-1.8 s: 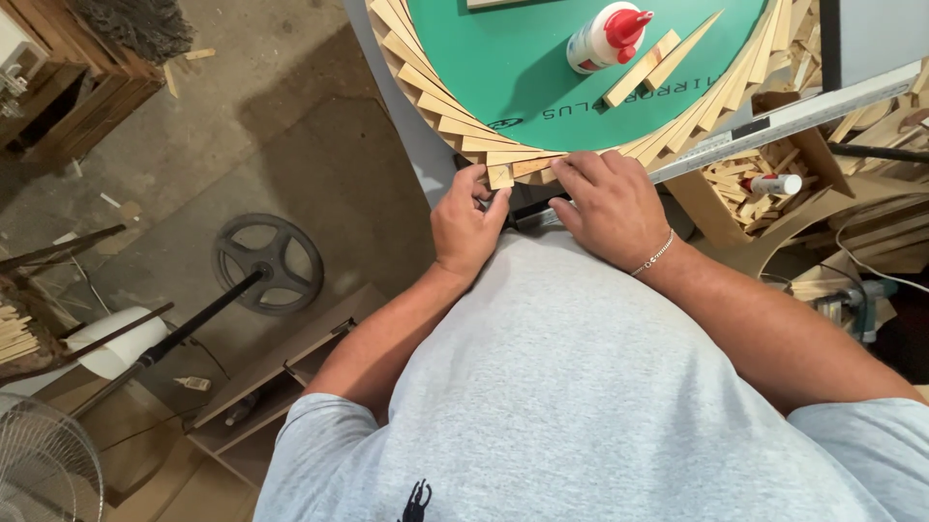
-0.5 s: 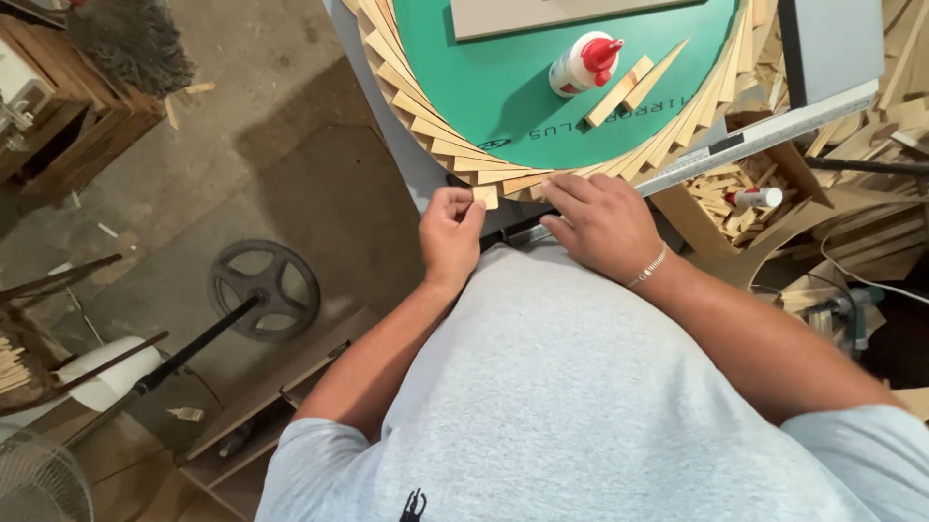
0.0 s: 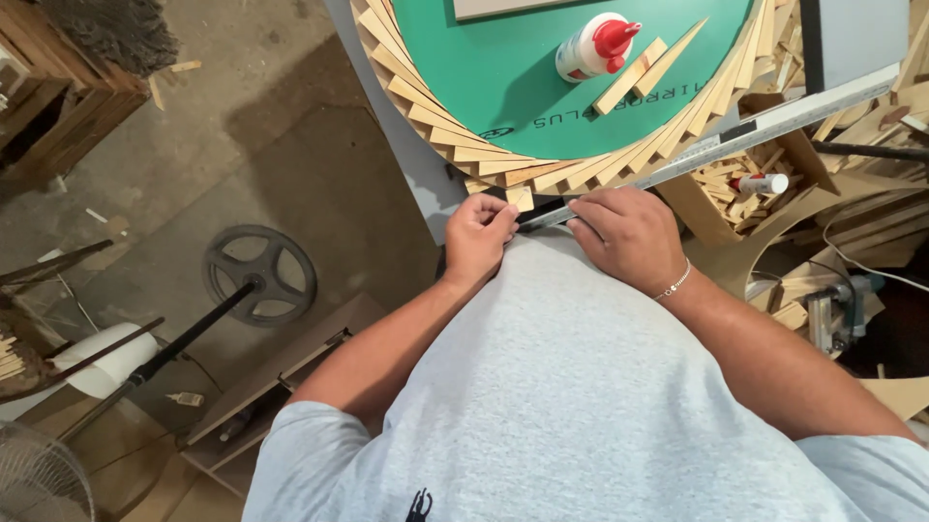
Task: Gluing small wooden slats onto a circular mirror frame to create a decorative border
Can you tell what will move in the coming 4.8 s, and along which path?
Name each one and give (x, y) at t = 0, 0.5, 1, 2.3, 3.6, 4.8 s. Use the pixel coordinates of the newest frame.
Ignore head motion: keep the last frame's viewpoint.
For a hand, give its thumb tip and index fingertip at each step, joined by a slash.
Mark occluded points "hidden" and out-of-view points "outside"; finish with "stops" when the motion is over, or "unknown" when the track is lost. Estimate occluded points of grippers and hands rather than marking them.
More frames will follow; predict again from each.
right hand: (571, 218)/(572, 208) (560, 215)/(562, 185) (560, 218)/(561, 182) (588, 174)/(585, 160) (556, 245)/(556, 189) (581, 205)/(582, 183)

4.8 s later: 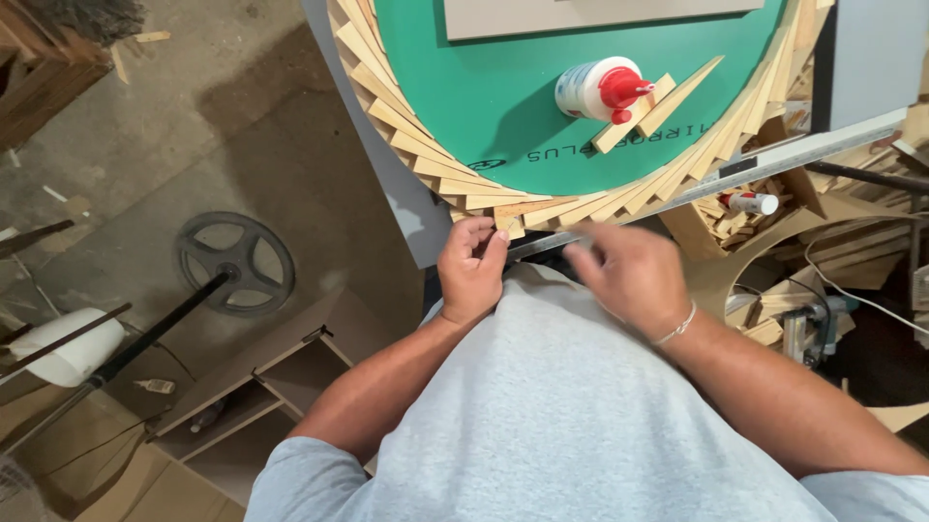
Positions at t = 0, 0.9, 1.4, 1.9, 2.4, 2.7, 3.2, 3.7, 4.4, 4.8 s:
small square wooden block: (509, 226) (510, 226) (509, 226) (510, 227) (508, 226) (508, 227) (509, 229) (531, 244) (539, 232) (541, 232)
left hand: (502, 233)/(495, 222) (502, 231)/(494, 220) (501, 231)/(494, 221) (502, 232)/(494, 222) (500, 233)/(492, 224) (500, 233)/(492, 224) (500, 234)/(492, 230) (519, 254)/(508, 245) (528, 238)/(520, 234) (532, 239)/(522, 233)
right hand: (571, 249)/(573, 224) (617, 208)/(608, 195) (582, 238)/(576, 217) (580, 238)/(576, 216) (566, 243)/(553, 218) (568, 240)/(553, 215) (568, 242)/(556, 218) (610, 237)/(603, 215) (614, 208)/(647, 184) (605, 209)/(643, 189)

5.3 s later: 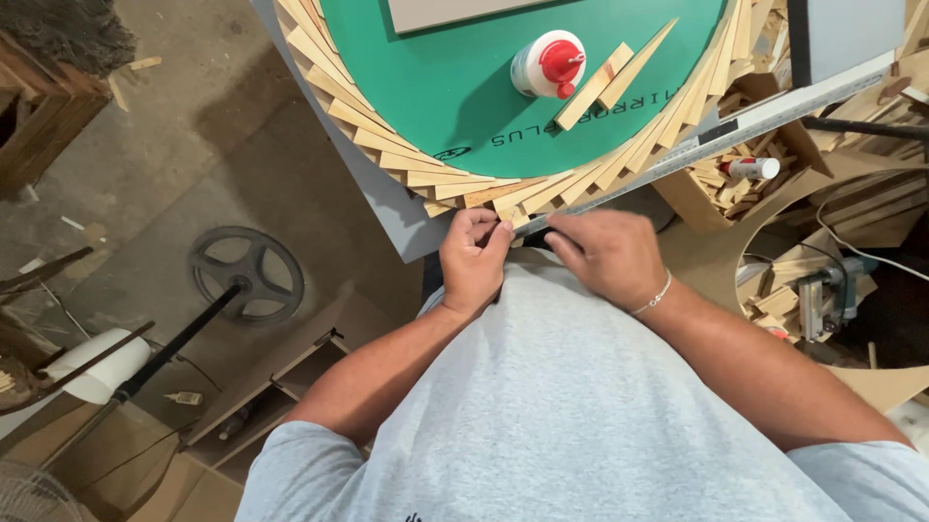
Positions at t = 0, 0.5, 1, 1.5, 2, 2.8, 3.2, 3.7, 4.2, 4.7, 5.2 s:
small square wooden block: (514, 216) (512, 215) (513, 215) (512, 216) (513, 217) (449, 190) (447, 177) stops
tapered wooden slat: (549, 193) (549, 193) (549, 193) (549, 193) (549, 193) (549, 193) (549, 193) (549, 193) (549, 193) (569, 196) (572, 184)
left hand: (505, 224)/(495, 218) (505, 224)/(496, 218) (505, 223)/(496, 217) (506, 225)/(496, 219) (504, 225)/(495, 219) (445, 210)/(435, 204) (489, 224)/(481, 225) (563, 243)/(568, 199) (577, 231)/(580, 198) (590, 219)/(588, 228) (573, 223)/(563, 222)
right hand: (550, 235)/(549, 219) (547, 249)/(552, 201) (552, 242)/(551, 205) (560, 225)/(550, 196) (563, 220)/(551, 198) (587, 248)/(588, 233) (620, 216)/(629, 199) (647, 157)/(642, 135) (644, 143)/(641, 125) outside (774, 27)/(771, 15)

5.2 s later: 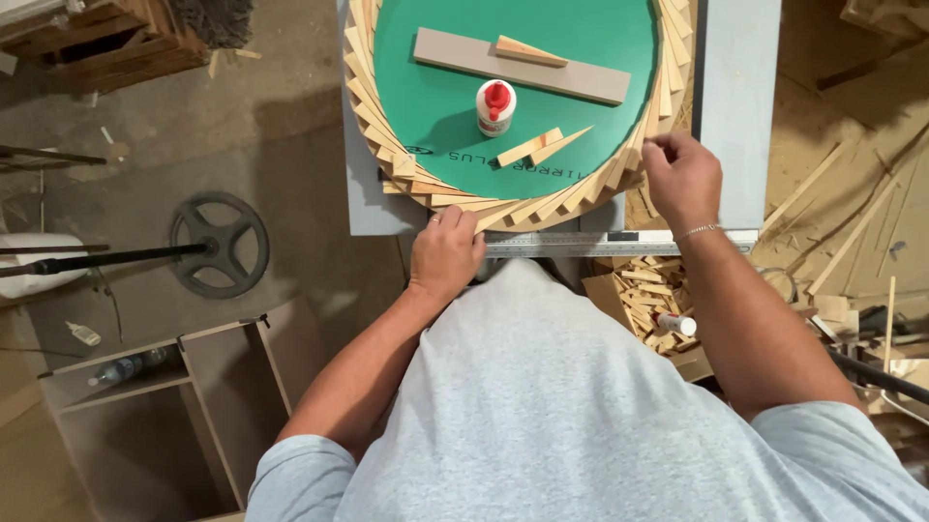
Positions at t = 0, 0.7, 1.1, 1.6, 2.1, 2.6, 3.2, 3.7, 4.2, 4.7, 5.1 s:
white glue bottle with red cap: (495, 107) (495, 107) (491, 100) (572, 127) (665, 180) (592, 227) (606, 228) (606, 239) (699, 146) (701, 166) (701, 173)
tapered wooden slat: (491, 212) (466, 231) (433, 207) (403, 223) (453, 210) (492, 216) (502, 214) (505, 213) (488, 218) (503, 207) (510, 208)
left hand: (479, 237)/(470, 227) (459, 249)/(446, 244) (421, 228)/(432, 213) (402, 247)/(409, 232) (445, 221)/(453, 221) (474, 226)/(488, 221) (486, 225)/(497, 227) (489, 224)/(499, 231) (470, 238)/(464, 237) (472, 230)/(475, 226) (481, 224)/(479, 225)
right hand: (642, 148)/(646, 144) (609, 167)/(614, 145) (472, 136)/(491, 92) (581, 155)/(580, 111) (721, 146)/(699, 141) (580, 253)/(631, 179) (604, 249)/(649, 186) (603, 266)/(647, 199) (727, 135)/(694, 127) (729, 158)/(703, 151) (729, 165)/(713, 160)

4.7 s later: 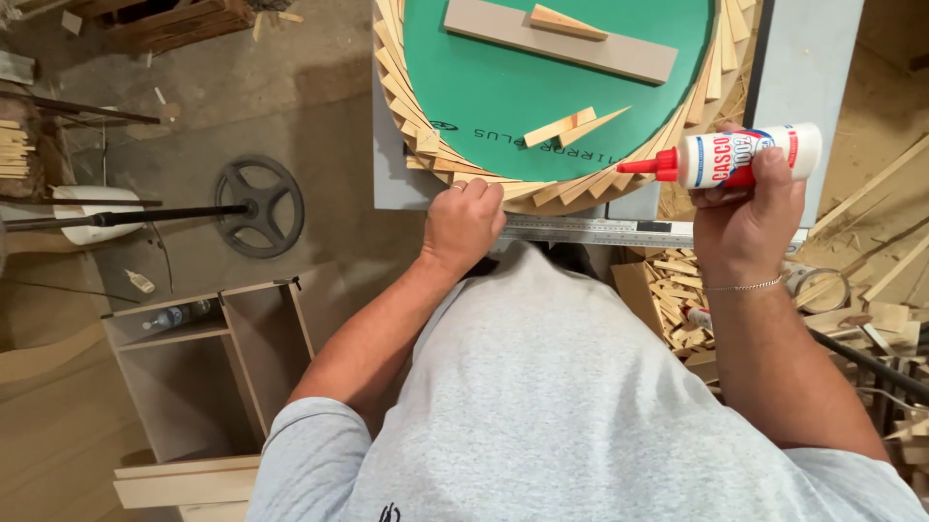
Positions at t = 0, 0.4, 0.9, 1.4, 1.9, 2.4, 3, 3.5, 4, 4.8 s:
small square wooden block: (427, 141) (427, 141) (427, 141) (427, 141) (427, 141) (427, 141) (426, 138) (409, 174) (428, 193) hidden
white glue bottle with red cap: (737, 157) (738, 164) (737, 176) (709, 197) (680, 237) (660, 211) (632, 110) (570, 81) (510, 75) (530, 76)
tapered wooden slat: (520, 188) (527, 190) (523, 190) (499, 182) (490, 171) (475, 168) stops
left hand: (489, 210)/(491, 206) (498, 205)/(495, 206) (508, 202)/(501, 187) (490, 205)/(482, 178) (501, 188)/(487, 161) (410, 154)/(407, 114) (408, 150)/(406, 126) (394, 186)/(390, 166) (411, 204)/(409, 180) (459, 223)/(467, 215)
right hand: (767, 150)/(741, 140) (767, 157)/(752, 151) (765, 173)/(738, 158) (733, 193)/(715, 181) (733, 226)/(708, 215) (696, 205)/(681, 191) (641, 147)/(595, 140) (583, 96)/(554, 80) (502, 109)/(511, 59) (468, 221)/(471, 222)

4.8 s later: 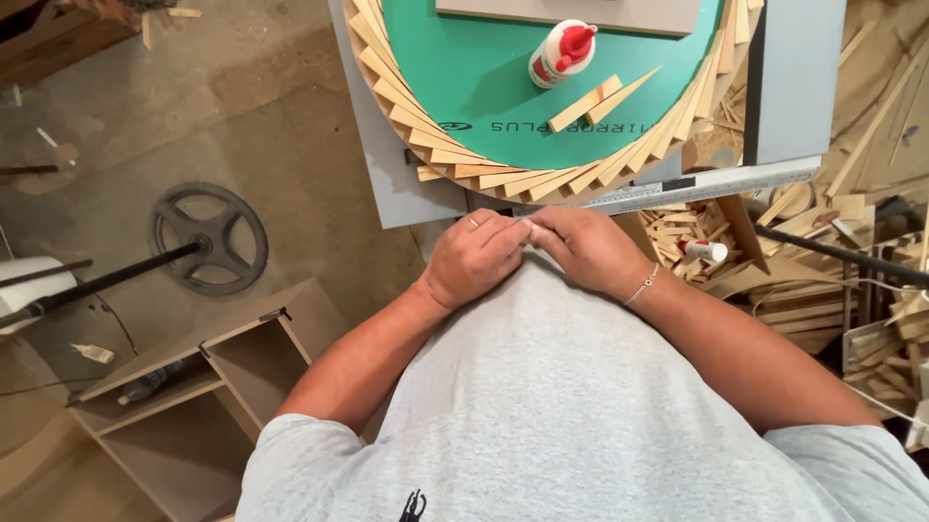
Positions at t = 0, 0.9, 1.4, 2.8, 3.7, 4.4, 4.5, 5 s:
small square wooden block: hidden (547, 213) (515, 216) (521, 204) (521, 206) (514, 207) (512, 208) (503, 187)
left hand: (521, 240)/(530, 230) (524, 206)/(525, 187) (522, 230)/(502, 209) (523, 215)/(506, 201) (523, 218)/(504, 203) (504, 217)/(492, 217) (502, 218)/(491, 218) (491, 193)/(483, 197)
right hand: (527, 234)/(526, 233) (552, 219)/(552, 231) (520, 221)/(521, 234) (550, 229)/(555, 188) (554, 234)/(556, 195) (590, 206)/(596, 190) (589, 207)/(595, 190) (581, 199)/(584, 178)

